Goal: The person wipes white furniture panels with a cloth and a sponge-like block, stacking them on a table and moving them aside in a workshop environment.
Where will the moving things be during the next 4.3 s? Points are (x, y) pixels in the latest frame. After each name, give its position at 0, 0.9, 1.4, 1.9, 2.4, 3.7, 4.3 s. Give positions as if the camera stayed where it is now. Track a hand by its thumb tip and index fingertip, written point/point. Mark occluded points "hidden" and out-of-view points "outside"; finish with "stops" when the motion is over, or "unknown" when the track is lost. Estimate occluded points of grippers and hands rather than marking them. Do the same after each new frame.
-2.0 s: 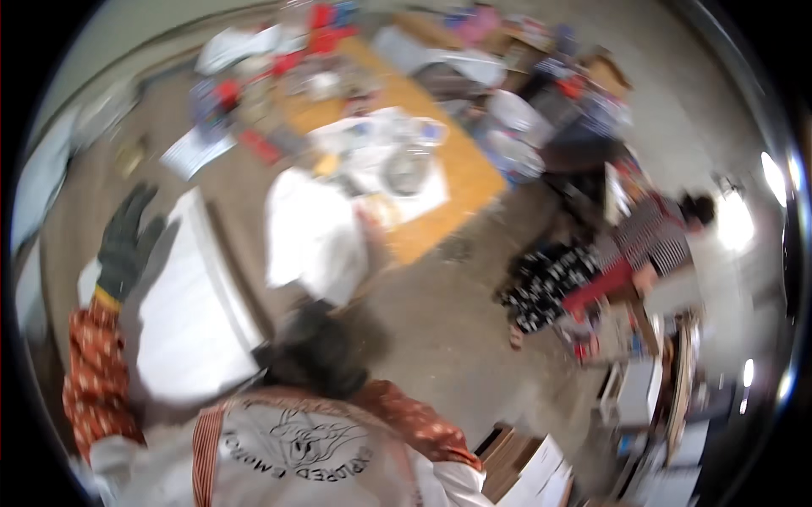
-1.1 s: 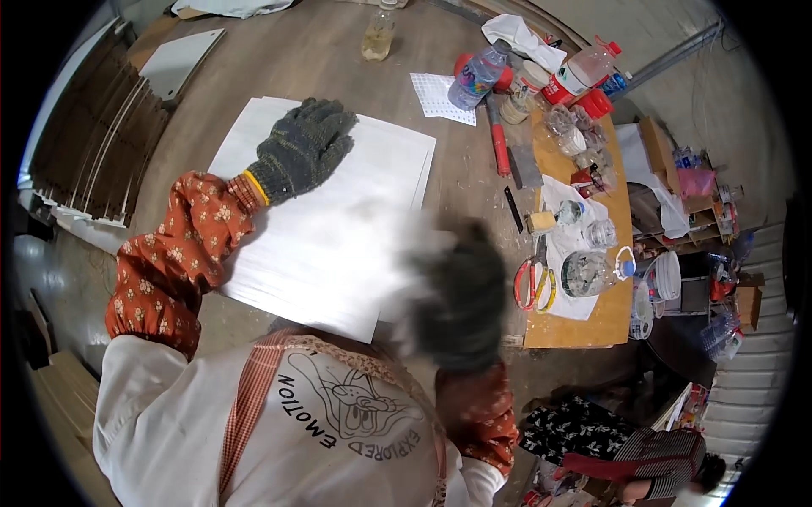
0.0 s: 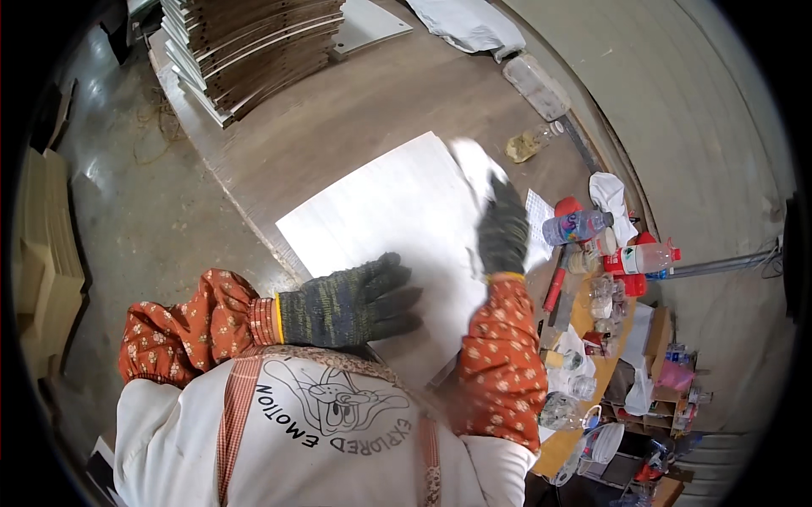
white wiping cloth: (477, 177) (538, 376) (320, 240) (353, 179) (523, 225) (501, 224) (508, 234)
white panel with two holes: (387, 247) (423, 77) (380, 204) (371, 209) (381, 211) outside outside
left hand: (379, 353)/(415, 314) (343, 18)/outside (307, 193)/(314, 156) (307, 196)/(317, 187) (307, 208)/(317, 201) unknown
right hand: (494, 199)/(492, 175) (540, 395)/(559, 388) (376, 243)/(344, 214) (394, 212)/(373, 179) (508, 215)/(511, 196) (499, 217)/(504, 197) (507, 224)/(510, 200)

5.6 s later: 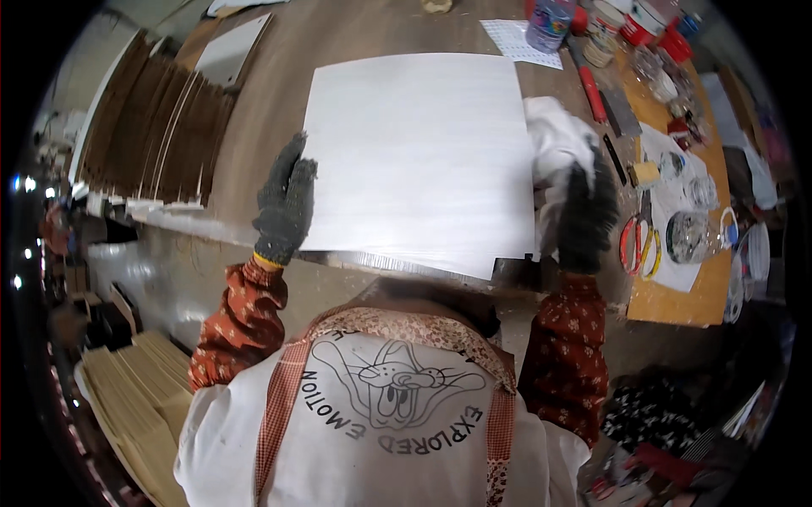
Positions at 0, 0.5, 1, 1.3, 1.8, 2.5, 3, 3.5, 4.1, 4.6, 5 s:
white wiping cloth: (556, 152) (564, 190) stops
stack of white panels: (416, 162) (420, 160) (416, 156) (415, 154) (417, 151) (416, 151) (419, 152) (414, 144) (410, 146) (414, 148) (412, 162)
left hand: (304, 166)/(303, 141) (271, 193)/(272, 165) (299, 217)/(291, 197) (300, 211)/(299, 194) (298, 184)/(298, 174) (311, 213)/(302, 190) (310, 208)/(292, 184) (309, 208)/(301, 185) (303, 206)/(291, 180) (299, 219)/(295, 195) (282, 228)/(286, 211)
right hand: (590, 168)/(607, 150) (573, 198)/(598, 165) (502, 250)/(526, 212) (505, 252)/(516, 228) (513, 243)/(519, 224) (495, 266)/(512, 243) (478, 265)/(509, 228) (487, 260)/(498, 230) (479, 261)/(496, 226) (482, 263)/(502, 228) (512, 264)/(514, 237)

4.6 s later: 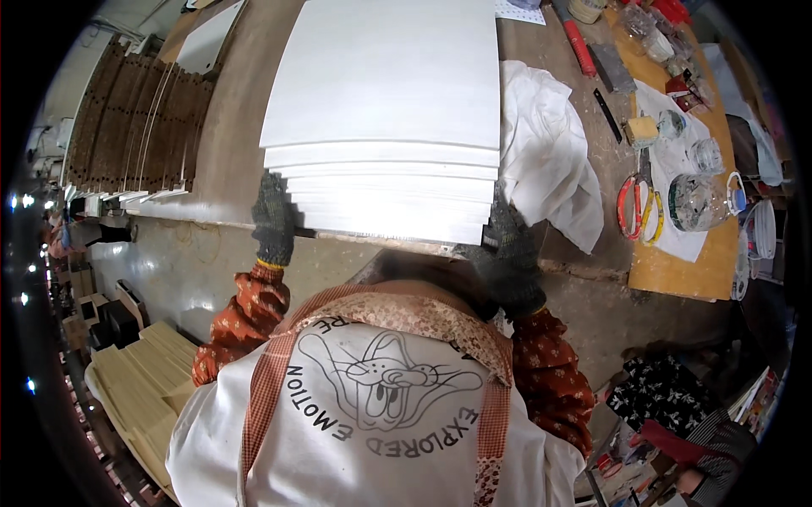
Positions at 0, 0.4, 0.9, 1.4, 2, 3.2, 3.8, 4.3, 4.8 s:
stack of white panels: (387, 114) (385, 131) (393, 122) (389, 115) (390, 115) (406, 95) stops
left hand: (280, 197)/(274, 173) (262, 206)/(266, 189) (271, 165)/(268, 140) (269, 173)/(265, 146) (264, 167)/(260, 142) (493, 185)/(511, 176) (495, 171)/(508, 159) (461, 190)/(492, 162) (479, 221)/(516, 185)
right hand: (463, 229)/(482, 190) (495, 228)/(496, 199) (496, 189)/(491, 175) (482, 183)/(488, 170) (583, 232)/(603, 219) (491, 189)/(505, 183) (551, 299)/(549, 284) (446, 358)/(446, 357) (499, 333)/(502, 327)

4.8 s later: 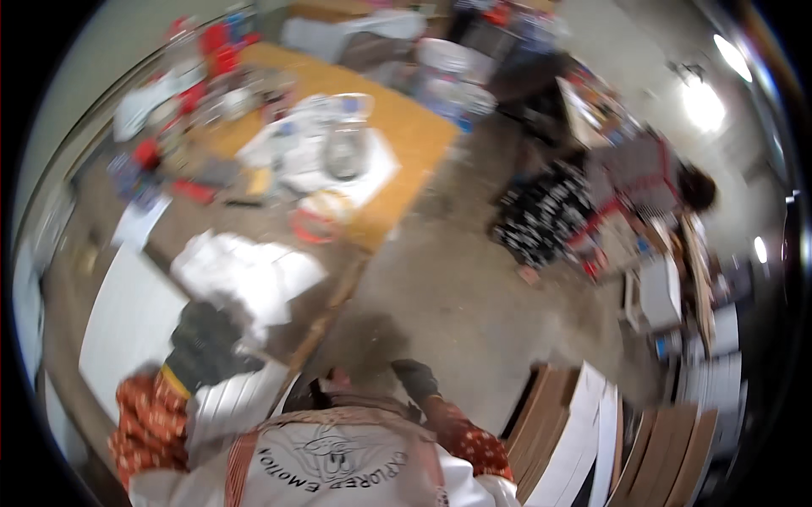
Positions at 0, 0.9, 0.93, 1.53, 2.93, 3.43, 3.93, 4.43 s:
yellow sponge block: (258, 183) (261, 168) (248, 174) (251, 310) (294, 340) (296, 353) (320, 334) (298, 303)
left hand: (260, 363)/(244, 324) (250, 329)/(254, 302) (230, 319)/(232, 290) (179, 281)/(177, 251) (177, 278)/(186, 249) (174, 270)/(188, 248) (176, 280)/(178, 260) (191, 496)/(175, 490)
right hand: (396, 367)/(393, 363) (250, 176)/(260, 152) (248, 182)/(255, 157) (251, 337)/(256, 296) (286, 354)/(291, 329) (297, 358)/(299, 339) (310, 357)/(332, 317) (237, 269)/(237, 228)

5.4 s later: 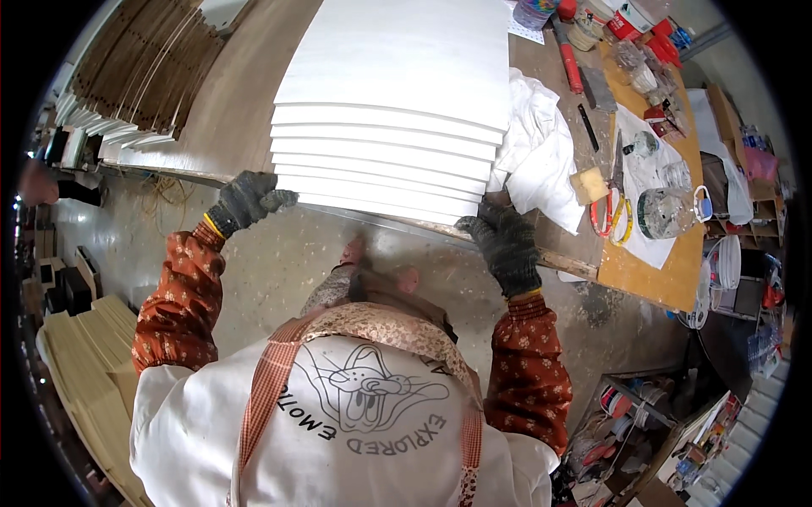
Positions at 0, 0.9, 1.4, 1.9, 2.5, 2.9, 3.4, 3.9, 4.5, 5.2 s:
stack of white panels: (391, 108) (394, 105) (410, 89) stops
yellow sponge block: (589, 185) (598, 184) (493, 239) (464, 242) (296, 230) (303, 226) (317, 234) (324, 184) (313, 198) (274, 141)
left hand: (292, 197)/(275, 199) (293, 202)/(270, 192) (297, 200)/(301, 187) (263, 173)/(290, 169) (248, 105)/(270, 98) (241, 103)/(265, 97) (240, 102)/(265, 95) (242, 102)/(270, 95) (243, 101)/(269, 93) (249, 109)/(265, 87)
right hand: (466, 224)/(470, 211) (584, 191)/(613, 162) (471, 236)/(511, 224) (438, 233)/(495, 242) (300, 247)/(293, 209) (298, 241)/(302, 204) (306, 247)/(313, 211) (306, 203)/(311, 159) (306, 212)/(292, 164) (282, 157)/(270, 115)

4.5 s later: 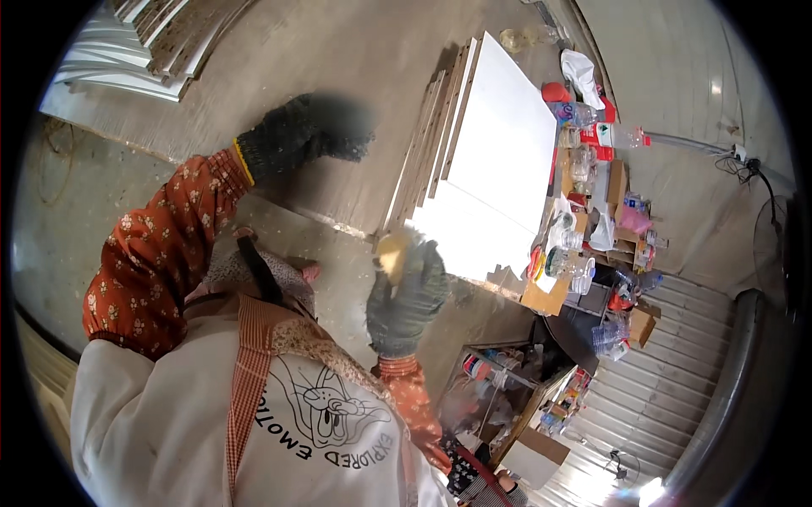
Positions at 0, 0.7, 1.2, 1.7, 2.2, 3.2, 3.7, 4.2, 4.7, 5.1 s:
white wiping cloth: (527, 241) (527, 241) (527, 241) (527, 241) (507, 227) (570, 348) (533, 385) (491, 325) (416, 230) (392, 225)
yellow sponge block: (395, 252) (390, 195) (406, 327) (441, 352) hidden hidden (559, 274) (559, 274) hidden hidden
left hand: (342, 104)/(370, 109) (337, 115)/(356, 90) (395, 206)/(425, 198) (517, 222)/(535, 209) (494, 214)/(521, 182) (569, 335)/(580, 323) (521, 386)/(539, 377) (483, 312)/(494, 294) (451, 228)/(455, 216) (406, 209)/(399, 197)
right hand: (384, 264)/(421, 237) (396, 216)/(422, 180) (396, 334)/(431, 326) (433, 356)/(459, 354) (488, 316)/(509, 308) (550, 353)/(553, 340) (537, 387)/(536, 384) (505, 309)/(523, 293) (484, 183)/(487, 161) (485, 176)/(489, 157)

